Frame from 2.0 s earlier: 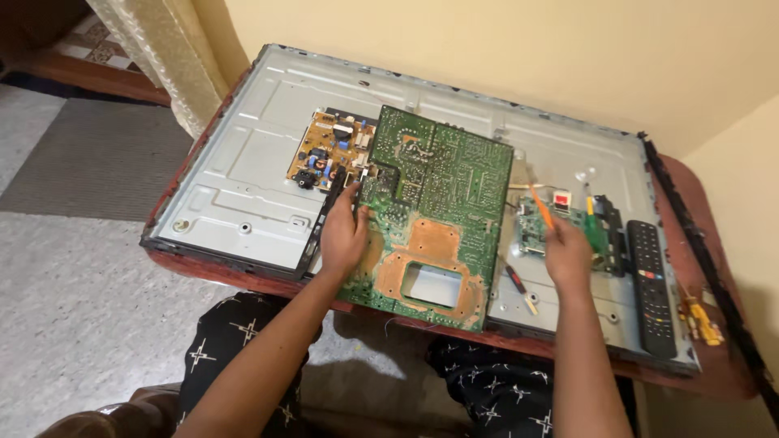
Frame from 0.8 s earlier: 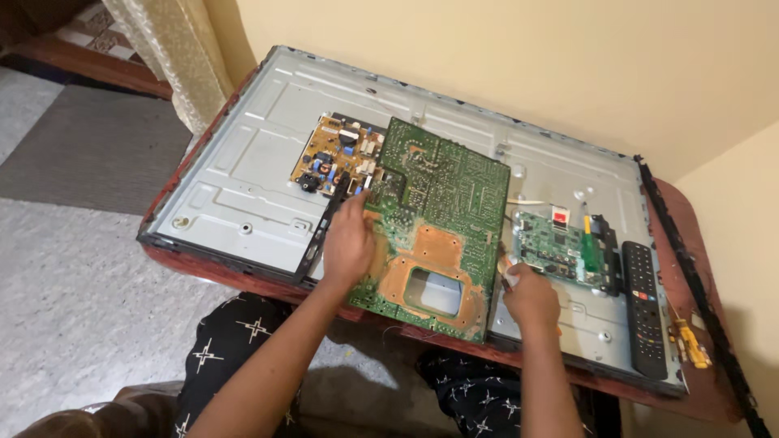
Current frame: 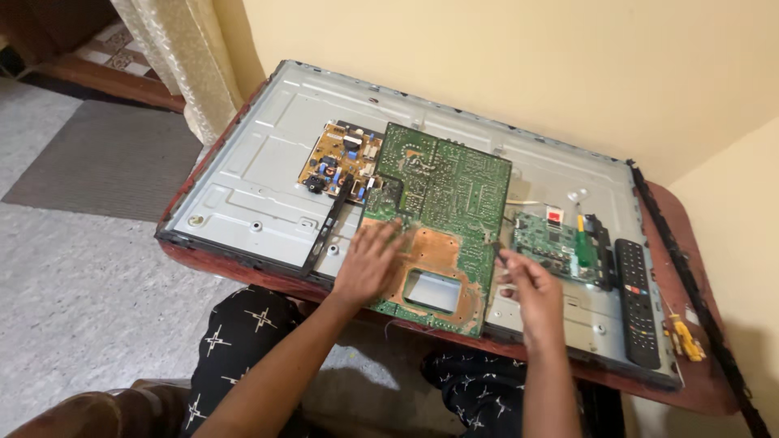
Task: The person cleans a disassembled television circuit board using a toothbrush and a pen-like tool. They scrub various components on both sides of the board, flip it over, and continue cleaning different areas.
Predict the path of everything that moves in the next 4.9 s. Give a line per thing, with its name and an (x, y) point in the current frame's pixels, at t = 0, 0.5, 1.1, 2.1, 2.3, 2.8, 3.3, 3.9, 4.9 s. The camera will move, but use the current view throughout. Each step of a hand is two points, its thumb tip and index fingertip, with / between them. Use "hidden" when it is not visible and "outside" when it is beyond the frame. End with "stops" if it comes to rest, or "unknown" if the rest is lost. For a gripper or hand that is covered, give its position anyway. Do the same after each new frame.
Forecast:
black and red pen-like tool: (500, 254) (496, 267) (428, 279) hidden hidden hidden hidden hidden hidden
left hand: (396, 261)/(404, 230) (418, 344)/(416, 296) (409, 347)/(422, 309) (413, 338)/(421, 323) (412, 340)/(421, 322) (411, 344)/(419, 322) (412, 346)/(420, 321) (411, 346)/(416, 324) (415, 342)/(421, 319)
right hand: (510, 262)/(503, 252) (498, 275)/(498, 255) (441, 289)/(432, 262) (416, 285)/(411, 268) (421, 275)/(412, 254) (422, 273)/(417, 255) (421, 261)/(419, 256) (419, 284)/(412, 268) (422, 274)/(415, 252)

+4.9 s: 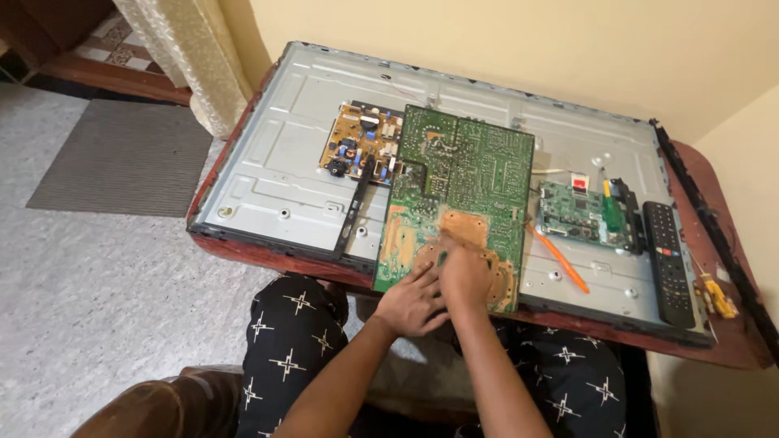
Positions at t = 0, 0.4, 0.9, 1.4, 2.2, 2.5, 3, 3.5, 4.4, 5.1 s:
black and red pen-like tool: hidden hidden hidden (502, 198) (420, 207) (418, 200) (419, 203) (417, 203) (419, 210) (426, 209)
left hand: (447, 317)/(451, 294) (446, 317)/(453, 292) (444, 301)/(459, 271) (446, 302)/(458, 273) (446, 302)/(455, 269) stops
right hand: (452, 249)/(443, 228) (444, 223)/(448, 223) (458, 231)/(446, 215) (491, 191)/(483, 184) (411, 211)/(410, 201) (404, 199)/(404, 192) (402, 205)/(407, 201) (399, 202)/(405, 200) (404, 208)/(412, 205) (406, 208)/(414, 206)

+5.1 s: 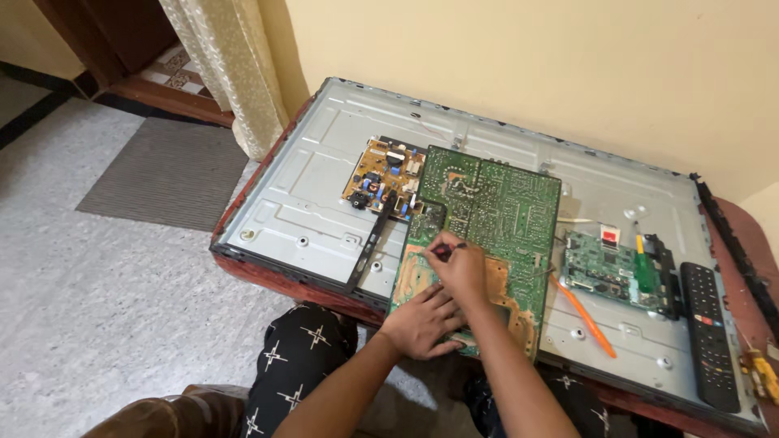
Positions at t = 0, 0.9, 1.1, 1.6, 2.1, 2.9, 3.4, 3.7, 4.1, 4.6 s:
black and red pen-like tool: (446, 249) (448, 246) (446, 248) (441, 245) (447, 247) (442, 245) (436, 240) (437, 241) (433, 239) (429, 238)

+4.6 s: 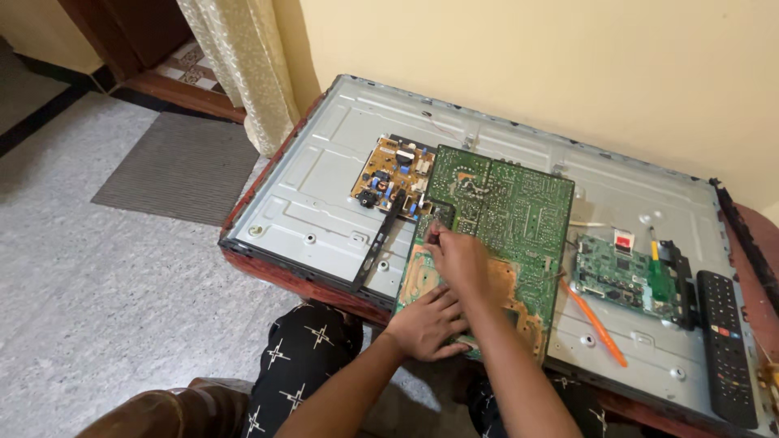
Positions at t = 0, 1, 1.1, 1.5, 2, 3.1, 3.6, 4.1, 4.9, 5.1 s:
right hand: (426, 244)/(433, 239) (427, 249)/(437, 245) (426, 247)/(433, 242) (423, 243)/(432, 239) (428, 246)/(437, 242) (435, 236)/(441, 234) stops

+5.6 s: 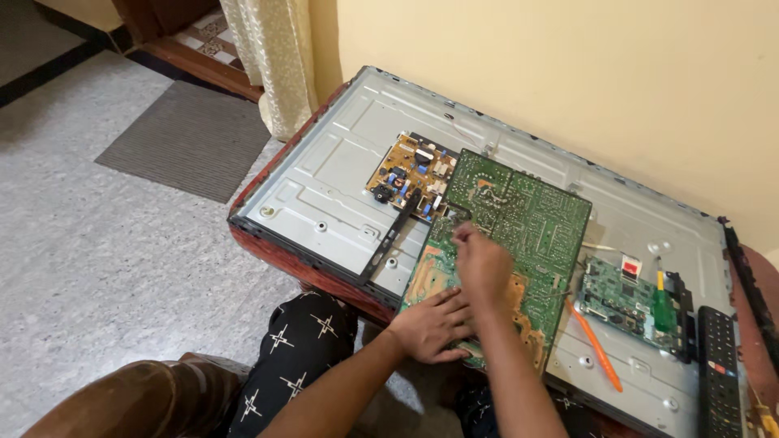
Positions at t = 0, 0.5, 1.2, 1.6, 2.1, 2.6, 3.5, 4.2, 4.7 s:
black and red pen-like tool: (464, 240) (449, 248) (448, 247) hidden hidden hidden hidden (419, 266) (460, 259)
left hand: (465, 357)/(477, 322) (464, 355)/(475, 323) (462, 356)/(473, 326) (463, 358)/(473, 325) (459, 355)/(466, 325) (457, 355)/(467, 326) (452, 355)/(461, 328) (454, 354)/(469, 323) (463, 357)/(473, 325)
right hand: (451, 241)/(454, 240) (442, 250)/(450, 249) (441, 249)/(446, 248) (449, 247)/(451, 242) (441, 261)/(437, 258) (439, 261)/(436, 258) (434, 269)/(434, 265) (427, 272)/(423, 265) (445, 262)/(446, 256)

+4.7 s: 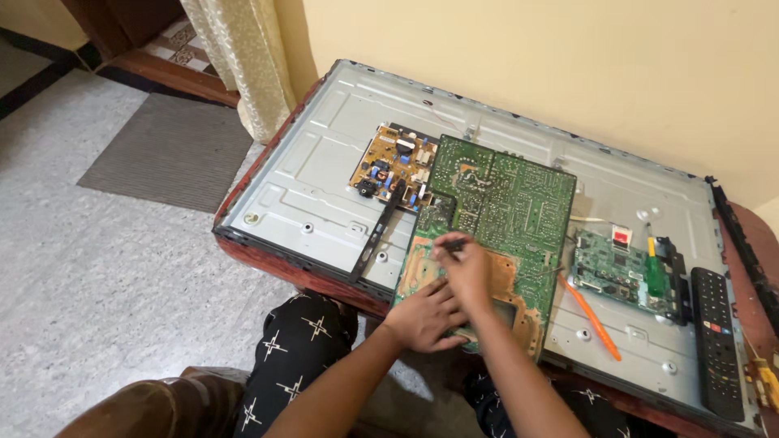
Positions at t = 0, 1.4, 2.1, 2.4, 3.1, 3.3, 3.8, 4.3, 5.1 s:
black and red pen-like tool: (450, 246) hidden (446, 291) (436, 260) (392, 267) hidden hidden hidden hidden
left hand: (461, 342)/(470, 310) (458, 343)/(464, 315) (436, 271)/(440, 263) (429, 267)/(435, 263) (389, 273)/(391, 263) (392, 263)/(404, 255) (406, 264)/(415, 254) stops
right hand: (436, 250)/(437, 244) (420, 256)/(417, 249) (446, 268)/(438, 246) (441, 277)/(450, 235) (411, 293)/(442, 260) stops

